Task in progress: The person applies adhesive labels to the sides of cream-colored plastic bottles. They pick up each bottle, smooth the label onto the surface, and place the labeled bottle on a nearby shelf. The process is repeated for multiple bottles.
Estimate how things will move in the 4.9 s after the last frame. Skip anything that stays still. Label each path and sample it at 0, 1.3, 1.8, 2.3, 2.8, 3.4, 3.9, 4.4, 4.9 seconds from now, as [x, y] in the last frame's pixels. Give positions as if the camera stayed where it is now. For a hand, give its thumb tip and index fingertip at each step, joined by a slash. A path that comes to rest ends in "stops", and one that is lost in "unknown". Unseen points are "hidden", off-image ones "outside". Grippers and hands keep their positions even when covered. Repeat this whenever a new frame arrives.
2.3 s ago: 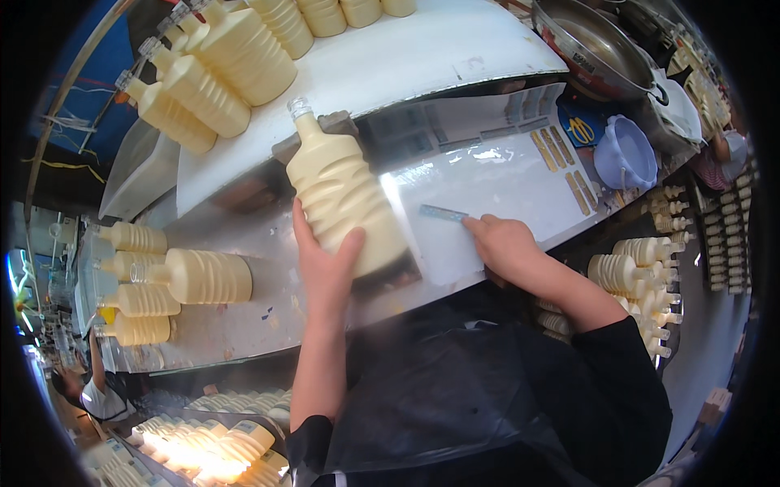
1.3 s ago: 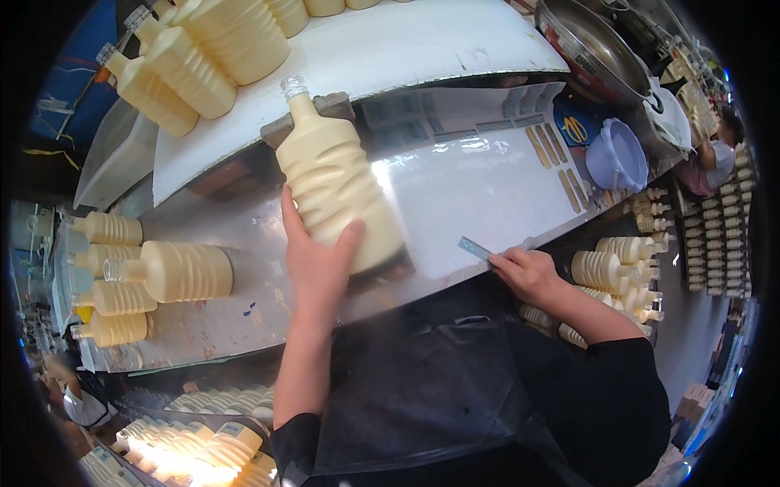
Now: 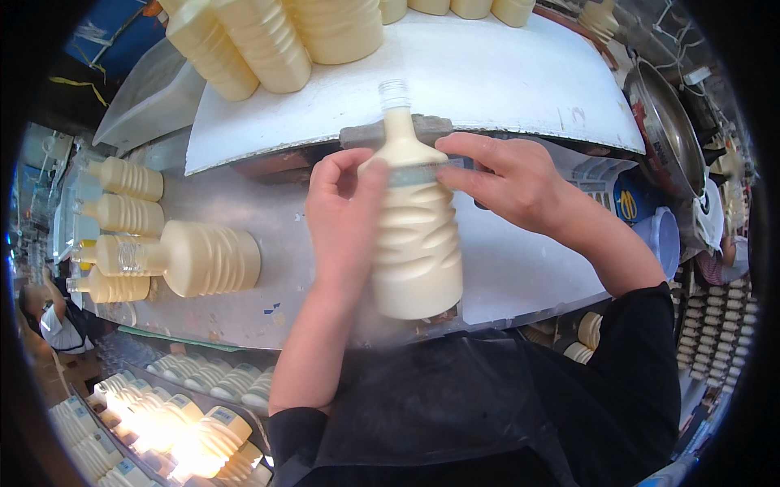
flat brown scraper: hidden [469, 234] [475, 235] [471, 237] [479, 234] [474, 237] [478, 234] [485, 244] [479, 256]
left hand: [373, 163]/[368, 159] [368, 172]/[358, 154] [354, 176]/[359, 157] [380, 178]/[364, 155] [355, 189]/[359, 163] [380, 178]/[365, 163] [393, 192]/[358, 164] [420, 218]/[372, 170] [404, 219]/[378, 170]
right hand: [471, 180]/[449, 171] [430, 166]/[429, 158] [437, 166]/[436, 153] [426, 173]/[441, 157] [437, 167]/[441, 155] [434, 172]/[442, 156] [439, 165]/[442, 154] [459, 181]/[436, 174] [453, 186]/[431, 165]

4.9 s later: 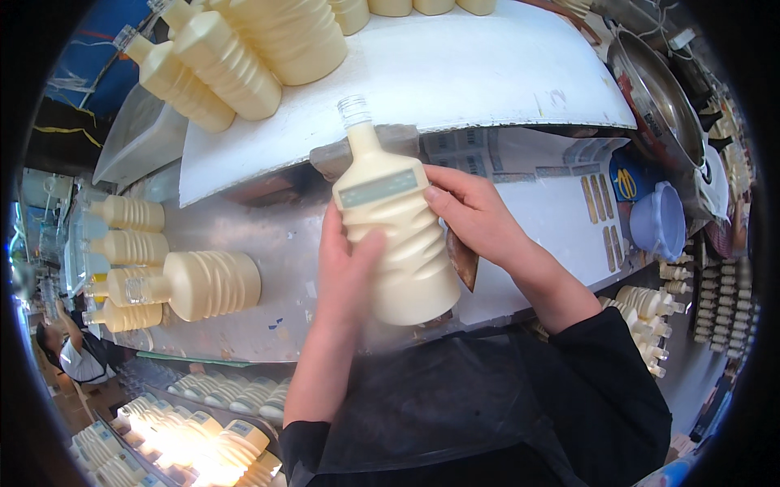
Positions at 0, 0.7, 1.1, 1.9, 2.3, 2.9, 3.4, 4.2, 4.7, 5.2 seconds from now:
flat brown scraper: [463, 258] [454, 244] [452, 243] [451, 246] [451, 246] [462, 261] [455, 275] [463, 237] [453, 237] [346, 138]
left hand: [382, 230]/[355, 184] [326, 191]/[337, 179] [329, 191]/[337, 179] [332, 192]/[336, 178] [333, 192]/[338, 178] [383, 218]/[350, 178] [379, 220]/[355, 182] [334, 188]/[343, 176] [332, 186]/[342, 176] [342, 188]/[344, 171]
right hand: [428, 191]/[406, 172] [405, 176]/[404, 164] [405, 174]/[404, 164] [408, 177]/[398, 167] [406, 178]/[400, 165] [434, 187]/[414, 166] [443, 204]/[423, 172] [419, 168]/[413, 159] [417, 167]/[411, 162] [372, 144]/[372, 105]

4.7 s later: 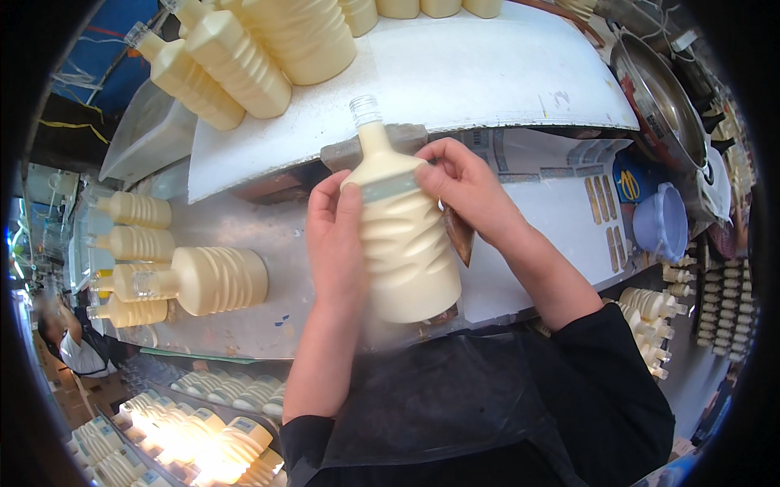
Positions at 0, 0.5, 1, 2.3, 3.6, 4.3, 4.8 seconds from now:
flat brown scraper: [459, 235] [356, 136] [422, 134] [398, 149] [398, 149] [365, 147] [340, 139]
right hand: [424, 166]/[419, 161] [381, 142]/[382, 105] [434, 132]/[436, 94] [410, 144]/[401, 107] [411, 148]/[404, 109] [383, 149]/[368, 107] [361, 164]/[346, 117]

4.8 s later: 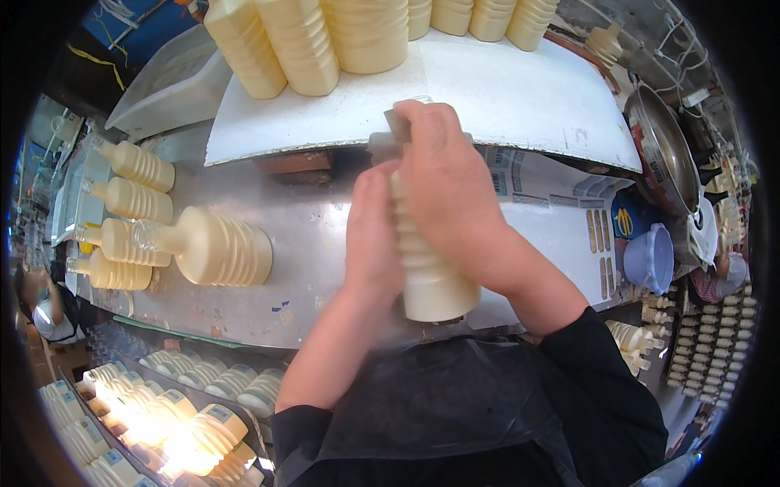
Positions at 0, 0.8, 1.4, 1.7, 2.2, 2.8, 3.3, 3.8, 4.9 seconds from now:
cream ribbed bottle: [430, 230] [429, 229] [422, 231] [421, 231] [431, 226] [426, 226] [429, 226] [419, 224] [409, 224]
narrow blue-grey strip label: hidden [430, 184] [419, 187] [411, 188] [420, 185] [424, 184] [420, 183] [411, 178] [396, 174]
flat brown scraper: [397, 127] [473, 142] [465, 141] [462, 144] [464, 164] [468, 175] [471, 184] [462, 209] [577, 223]
left hand: [371, 173]/[400, 163] [394, 175]/[392, 167] [383, 173]/[391, 169] [371, 178]/[391, 172] [432, 245]/[400, 179] [437, 242]/[388, 180] [435, 251]/[394, 184] [428, 237]/[372, 183] [403, 257]/[360, 212]
right hand: [411, 155]/[408, 108] [482, 148]/[483, 111] [478, 145]/[483, 110] [475, 150]/[477, 114] [479, 171]/[483, 134] [445, 237]/[440, 219] [480, 182]/[486, 156] [467, 218]/[466, 206] [587, 189]/[598, 174]

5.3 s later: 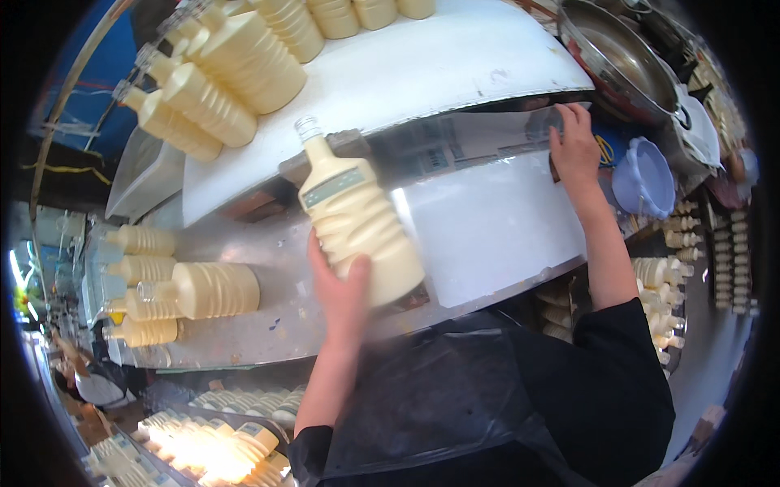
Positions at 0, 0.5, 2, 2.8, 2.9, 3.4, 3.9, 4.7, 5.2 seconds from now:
flat brown scraper: [555, 168] [497, 246] hidden [430, 324] [431, 321] [435, 309] [438, 299] [438, 305] [447, 293]
square blue-grey label: [544, 124] hidden [487, 267] [385, 273] [369, 282] [382, 273] [384, 268] stops
left hand: [360, 258]/[316, 229] [357, 255]/[314, 226] [388, 287]/[325, 240] [380, 291]/[322, 245] [365, 291]/[321, 246] [364, 268]/[328, 244] [370, 274]/[330, 244] [374, 276]/[328, 245] [364, 273]/[327, 245]
right hand: [553, 127]/[556, 106] [477, 205]/[472, 190] [497, 304]/[492, 272] [416, 286]/[403, 277] [403, 296]/[383, 286] [409, 306]/[402, 296] [395, 261]/[413, 214] [395, 272]/[405, 217] [401, 261]/[404, 217]

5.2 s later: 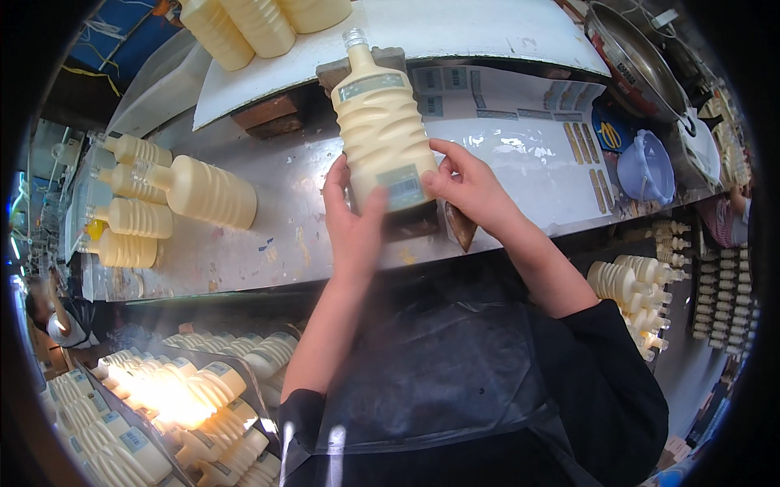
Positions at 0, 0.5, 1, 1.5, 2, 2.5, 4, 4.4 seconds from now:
flat brown scraper: [461, 226] [457, 231] [455, 233] [468, 223] [465, 230] [459, 250] [452, 238] [454, 237]
left hand: [381, 188]/[345, 159] [382, 187]/[345, 160] [380, 192]/[345, 164] [355, 194]/[344, 164] [363, 200]/[350, 172] [380, 215]/[348, 183] [384, 198]/[348, 171] [385, 197]/[350, 172]
right hand: [421, 181]/[426, 146] [415, 189]/[427, 148] [413, 194]/[426, 149] [433, 171]/[426, 150] [430, 182]/[424, 159] [437, 191]/[433, 162] [415, 190]/[431, 154] [416, 188]/[432, 154]

